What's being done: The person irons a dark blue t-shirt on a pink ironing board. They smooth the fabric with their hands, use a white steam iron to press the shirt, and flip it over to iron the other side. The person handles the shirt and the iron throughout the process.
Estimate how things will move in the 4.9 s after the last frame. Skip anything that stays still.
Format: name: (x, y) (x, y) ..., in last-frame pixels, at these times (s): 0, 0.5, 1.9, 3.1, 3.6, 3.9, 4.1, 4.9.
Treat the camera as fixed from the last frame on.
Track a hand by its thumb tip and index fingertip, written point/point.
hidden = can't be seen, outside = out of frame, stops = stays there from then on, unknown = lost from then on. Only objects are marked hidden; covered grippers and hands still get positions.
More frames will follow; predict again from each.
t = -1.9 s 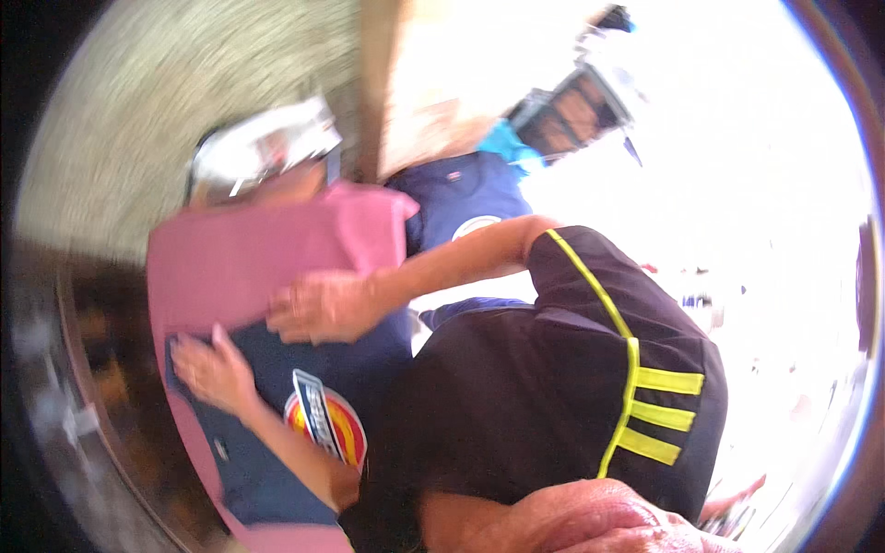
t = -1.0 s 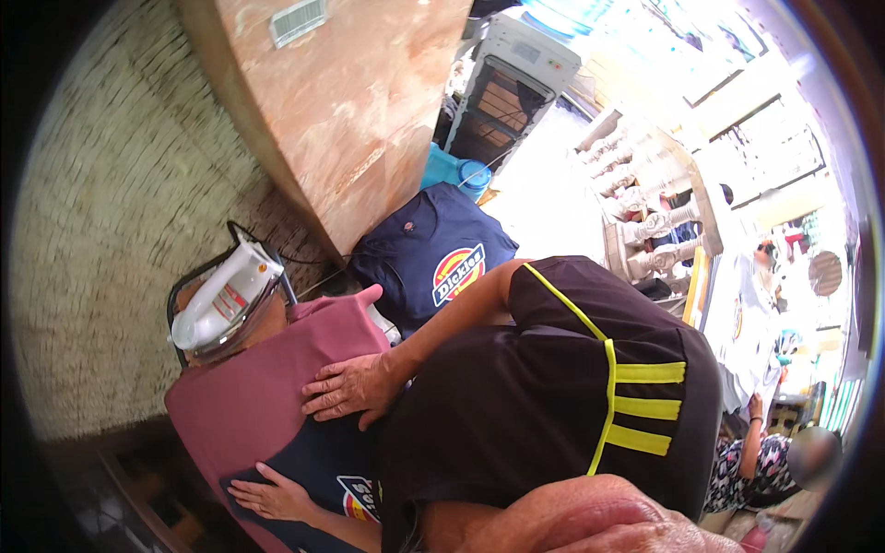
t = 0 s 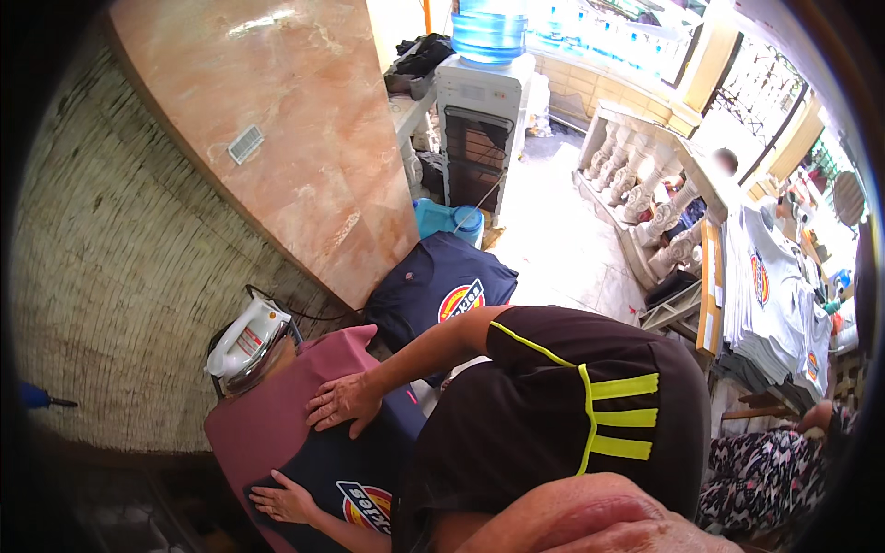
white clothes iron: (250, 344) (250, 344) (338, 425) (275, 477) (275, 463) (274, 466) (287, 452) (269, 479)
dark blue sleeveless Dickies shirt: (348, 477) (363, 507) (382, 497) (377, 502) (376, 495) (380, 501) (379, 503) (376, 513)
left hand: (273, 472)/(252, 490) (278, 465)/(253, 482) (273, 471)/(252, 484) (262, 514)/(254, 515) (260, 513)/(260, 512) (262, 514)/(262, 515) (260, 509)/(260, 514) (275, 552)/outside
right hand: (356, 439)/(315, 429) (365, 430)/(324, 425) (326, 431)/(310, 414) (244, 493)/(240, 473) (247, 480)/(248, 458) (247, 491)/(250, 474) (264, 463)/(249, 455) (249, 508)/(242, 496)

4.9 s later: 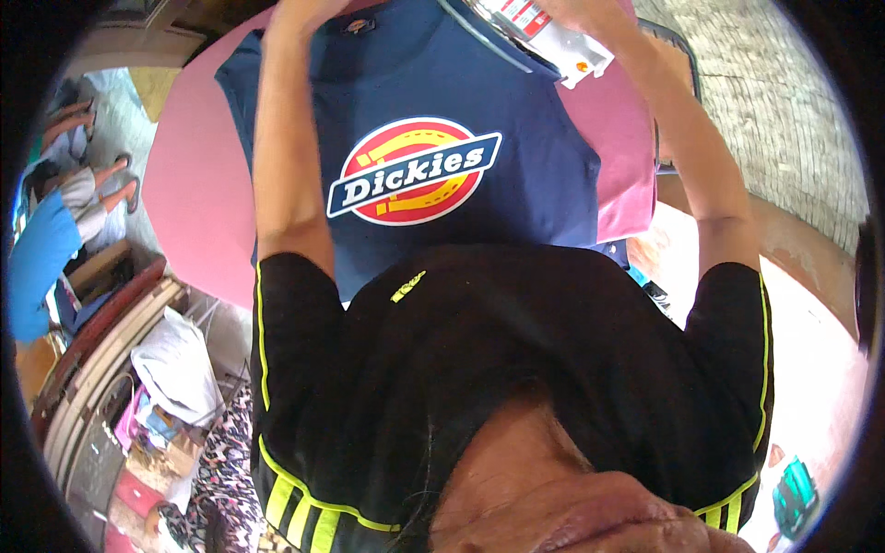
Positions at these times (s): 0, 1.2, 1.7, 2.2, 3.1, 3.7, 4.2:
white clothes iron: (536, 28) (420, 88) (371, 86) (379, 44) (307, 80) (314, 81) (320, 57)
dark blue sleeveless Dickies shirt: (412, 141) (422, 149) (416, 145) (412, 137) (406, 155) (403, 162) (408, 150)
left hand: outside (257, 23)/(239, 38) (256, 33)/(245, 32) (261, 29)/(257, 25) (231, 60)/(235, 60) stops
right hand: outside (384, 62)/(402, 22) (345, 82)/(353, 39) outside (244, 31)/(276, 18) (233, 27)/(269, 15) (238, 16)/(268, 7)

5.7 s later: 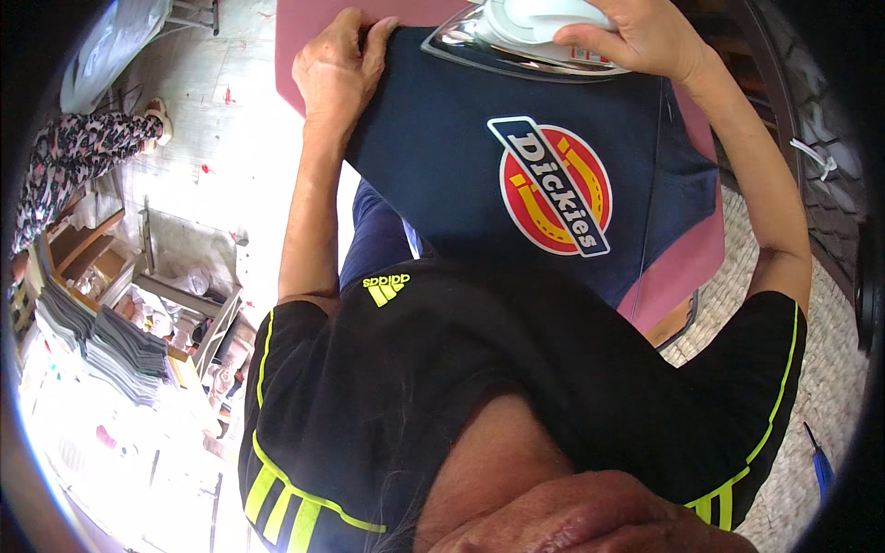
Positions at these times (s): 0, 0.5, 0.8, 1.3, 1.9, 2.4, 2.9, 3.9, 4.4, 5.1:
white clothes iron: (532, 37) (451, 42) (393, 62) (451, 53) (516, 355) (430, 149) (399, 128) (383, 187) (345, 209) (424, 174)
dark blue sleeveless Dickies shirt: (546, 166) (536, 170) (527, 168) (523, 182) (518, 183) (531, 149) (519, 143) (527, 192) (513, 222) (582, 174)
left hand: (394, 22)/(370, 27) (335, 88)/(318, 77) (339, 118)/(320, 118) (341, 123)/(325, 128) (337, 138)/(320, 131) (340, 109)/(330, 96) (339, 112)/(334, 99) (386, 42)/(399, 29) (382, 63)/(386, 54) (447, 41)/(455, 26)
right hand: (562, 44)/(571, 12) (465, 39)/outside (388, 56)/(406, 16) (434, 10)/outside (547, 366)/(559, 356) (433, 151)/(469, 146) (389, 145)/(430, 130) (376, 197)/(420, 187) (329, 231)/(383, 201) (422, 190)/(451, 208)

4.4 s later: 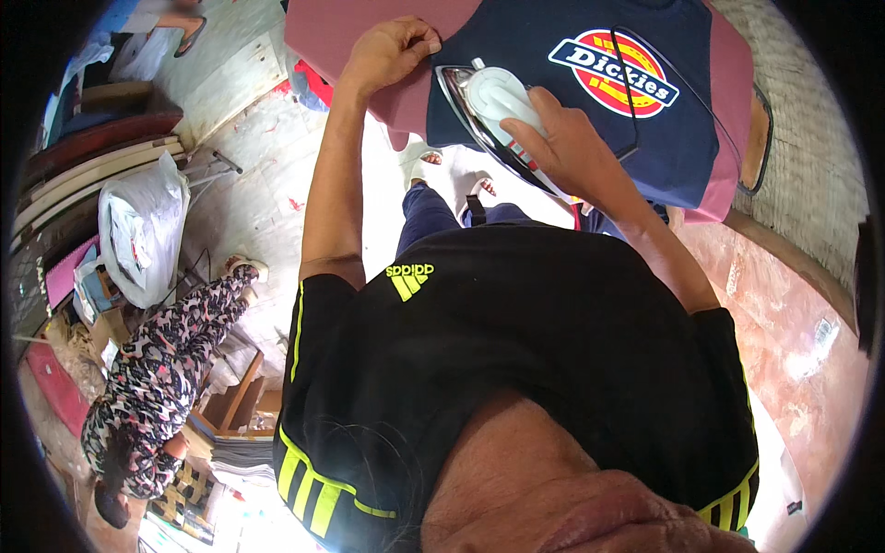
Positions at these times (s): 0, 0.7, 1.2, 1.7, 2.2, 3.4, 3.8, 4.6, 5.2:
white clothes iron: (501, 119) (527, 71) (624, 250) (639, 231) (696, 148) (703, 50) (697, 47) (696, 30) (710, 50)
dark blue sleeveless Dickies shirt: (592, 76) (597, 19) (600, 32) (588, 45) (594, 36) (572, 50) (572, 49) (566, 48) (559, 40)
left hand: (435, 44)/(430, 40) (465, 4)/outside (558, 29)/outside (593, 14)/outside (592, 13)/outside outside outside outside outside
right hand: (504, 129)/(516, 105) (535, 77)/(557, 81) (640, 231)/(635, 237) (660, 229)/(654, 234) (709, 140)/(712, 149) (713, 23)/(719, 26) (707, 14)/(708, 24) outside (718, 19)/(709, 19)

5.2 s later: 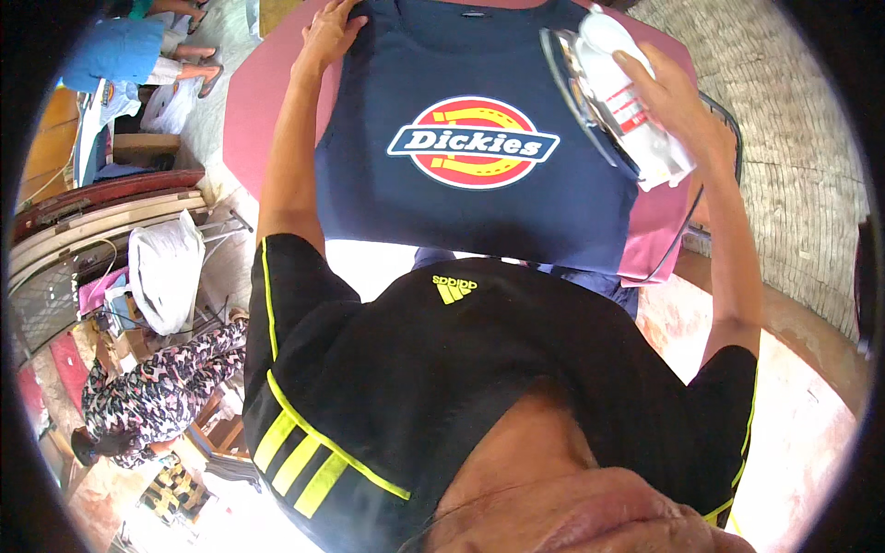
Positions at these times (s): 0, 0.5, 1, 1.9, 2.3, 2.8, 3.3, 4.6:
white clothes iron: (615, 102) (412, 45) (425, 34) (434, 34) (620, 81) (718, 227) (710, 177) hidden
dark blue sleeveless Dickies shirt: (473, 127) (491, 142) (488, 147) (487, 145) (485, 129) (497, 127) (464, 134) (494, 238)
left hand: (359, 21)/(354, 3) outside (371, 5)/(365, 10) (364, 6)/(363, 9) (367, 6)/(363, 2) (445, 84)/(436, 63) (320, 166)/(294, 154) (272, 214)/(272, 213)
right hand: (615, 52)/(617, 55) outside outside outside (632, 28)/(637, 30) (747, 202)/(740, 213) (740, 153)/(732, 158) (631, 333)/(638, 333)

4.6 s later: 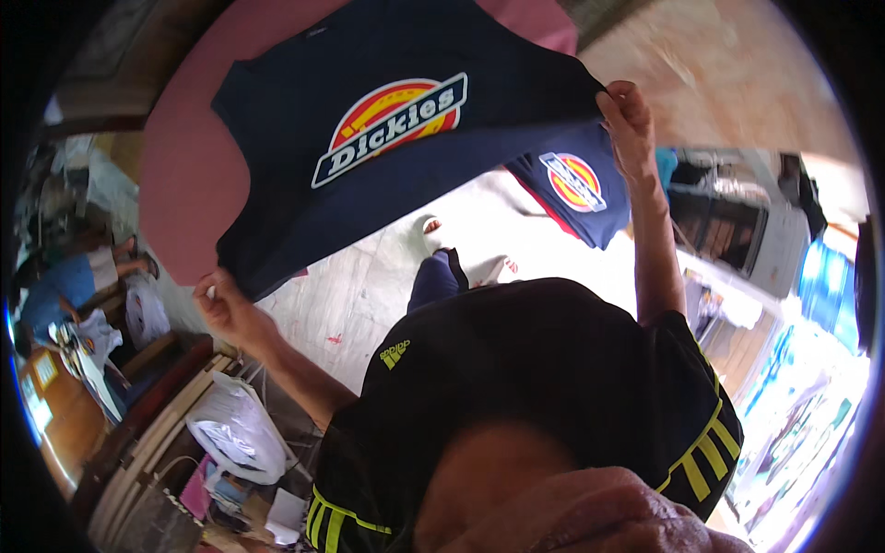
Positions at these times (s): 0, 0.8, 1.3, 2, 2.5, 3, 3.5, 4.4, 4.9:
dark blue sleeveless Dickies shirt: (384, 122) (623, 184) (563, 171) (571, 163) stops
left hand: (218, 274)/(219, 274) (518, 42)/(525, 37) (470, 132)/(464, 135) (503, 131)/(499, 120) (554, 78)/(544, 66) (574, 135)/(567, 105) (575, 206)/(579, 175) (528, 174)/(520, 146) (454, 235)/(446, 216)
right hand: (597, 95)/(602, 90) (734, 251)/(735, 241) (604, 251)/(604, 249) (615, 238)/(619, 233) (627, 160)/(631, 149) (625, 166)/(633, 156) (611, 204)/(623, 194) (567, 162)/(571, 137) (528, 228)/(536, 205)

